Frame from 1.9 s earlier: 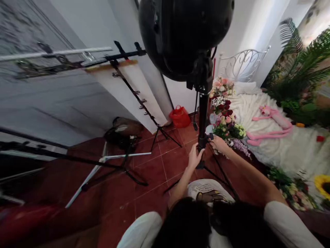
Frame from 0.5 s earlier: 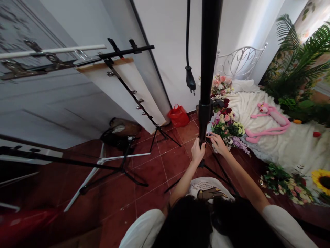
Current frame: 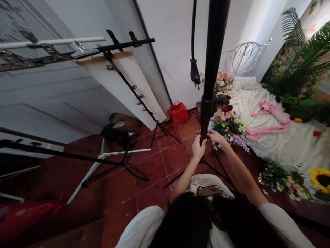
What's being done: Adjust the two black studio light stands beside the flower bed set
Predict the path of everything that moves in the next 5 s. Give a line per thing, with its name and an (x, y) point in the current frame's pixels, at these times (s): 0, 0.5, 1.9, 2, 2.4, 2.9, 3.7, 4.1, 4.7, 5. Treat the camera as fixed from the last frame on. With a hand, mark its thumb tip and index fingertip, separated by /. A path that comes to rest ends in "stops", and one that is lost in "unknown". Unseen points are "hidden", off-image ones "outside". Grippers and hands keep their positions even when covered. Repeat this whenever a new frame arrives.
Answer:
black light stand with dome lamp: (206, 116) (210, 148) (210, 148) (210, 148) (210, 148) (210, 148) (210, 148) (210, 148) (210, 148) (207, 114)
black light stand with red-striped LED lamp: hidden (297, 218) outside outside outside outside outside (323, 222) stops
left hand: (206, 139)/(205, 136) (207, 153)/(207, 156) (293, 218)/(295, 217) (294, 219)/(296, 217) (295, 227)/(301, 219) (289, 220)/(294, 219) (292, 222)/(292, 220) (250, 179)/(250, 179) (202, 145)/(200, 141) (211, 133)/(209, 135)
right hand: (205, 133)/(210, 139) (221, 148)/(219, 150) (292, 230)/(296, 235) outside outside (293, 219)/(312, 227) (280, 228)/(286, 230) (261, 194)/(263, 193) (207, 135)/(210, 139) (209, 138)/(210, 139)

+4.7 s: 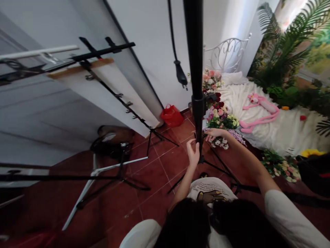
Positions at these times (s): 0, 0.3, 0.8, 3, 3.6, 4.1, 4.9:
black light stand with dome lamp: (199, 114) (199, 114) (198, 113) (201, 143) stops
black light stand with red-striped LED lamp: (307, 189) (307, 189) (307, 189) (307, 189) (307, 189) (326, 207) outside
left hand: (198, 144)/(196, 141) (205, 131)/(204, 133) (205, 130)/(202, 136) (210, 161)/(208, 160) (261, 188)/(262, 186) (293, 205)/(291, 200) (282, 199)/(285, 192)
right hand: (202, 133)/(206, 137) (205, 135)/(205, 137) (209, 134)/(206, 135) (217, 142)/(218, 143) (262, 198)/(261, 195) (284, 205)/(282, 206) (287, 190)/(290, 192)

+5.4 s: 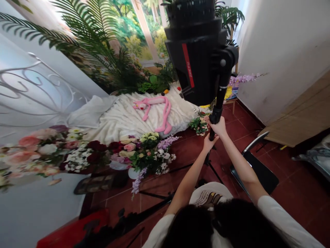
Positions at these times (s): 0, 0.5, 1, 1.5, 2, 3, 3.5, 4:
black light stand with dome lamp: (128, 222) (128, 222) (128, 222) (128, 222) (128, 222) (54, 236) (55, 236) (50, 233)
black light stand with red-striped LED lamp: (217, 114) (216, 116) (216, 117) (174, 198) stops
left hand: (218, 137)/(216, 136) (216, 137)/(215, 140) (216, 137)/(215, 141) (208, 147)/(206, 145) (162, 186)/(163, 186) (121, 222)/(112, 227) (123, 222)/(117, 226) (129, 219)/(111, 229)
right hand: (205, 120)/(209, 123) (216, 137)/(220, 134) (213, 149)/(219, 152) (211, 155)/(214, 156) (181, 163)/(184, 162) (117, 217)/(115, 214) (133, 210)/(130, 216) outside/(94, 246)

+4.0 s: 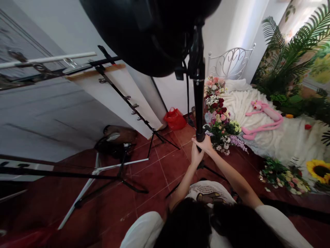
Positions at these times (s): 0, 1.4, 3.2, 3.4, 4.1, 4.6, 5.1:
black light stand with dome lamp: (200, 117) (201, 119) (200, 119) (202, 147) stops
black light stand with red-striped LED lamp: (299, 210) (299, 210) (299, 210) (299, 210) outside outside hidden
left hand: (204, 147)/(199, 140) (206, 135)/(205, 138) (201, 153)/(198, 151) (215, 166)/(214, 167) (311, 225)/(308, 218) (307, 220)/(298, 217) (308, 224)/(298, 217)
right hand: (192, 138)/(196, 137) (207, 140)/(204, 137) (221, 151)/(223, 155) (235, 166)/(236, 169) (290, 221)/(281, 216) (284, 217)/(288, 224) outside

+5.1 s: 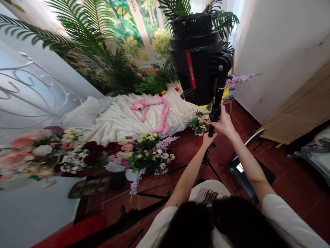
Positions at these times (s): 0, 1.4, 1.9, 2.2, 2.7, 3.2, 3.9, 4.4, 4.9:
black light stand with dome lamp: (129, 219) (129, 219) (129, 219) (129, 219) (129, 219) (55, 231) (43, 241) outside (65, 224)
black light stand with red-striped LED lamp: (215, 114) (211, 132) (211, 132) (196, 131) stops
left hand: (216, 135)/(213, 137) (215, 140)/(214, 139) (211, 143)/(209, 139) (178, 163)/(179, 161) (140, 214)/(139, 221) (102, 216)/(112, 224) (104, 216)/(109, 226) (119, 216)/(106, 224) (129, 210)/(121, 215)
right hand: (207, 120)/(215, 103) (214, 145)/(215, 145) (210, 152)/(210, 150) (192, 155)/(192, 154) (131, 195)/(136, 199) (119, 213)/(124, 208) (84, 242)/(48, 245) outside unknown

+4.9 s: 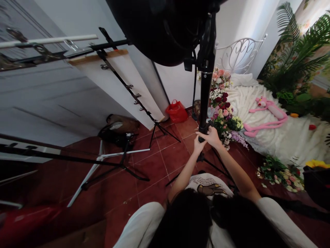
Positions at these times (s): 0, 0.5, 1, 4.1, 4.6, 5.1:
black light stand with dome lamp: (204, 114) (210, 103) (203, 98) (212, 121) stops
black light stand with red-striped LED lamp: (318, 196) (318, 196) (318, 196) outside outside outside
left hand: (208, 140)/(205, 136) (211, 131)/(209, 127) (208, 124)/(205, 122) (304, 222)/(290, 213) (303, 221)/(291, 214) (296, 218)/(288, 212)

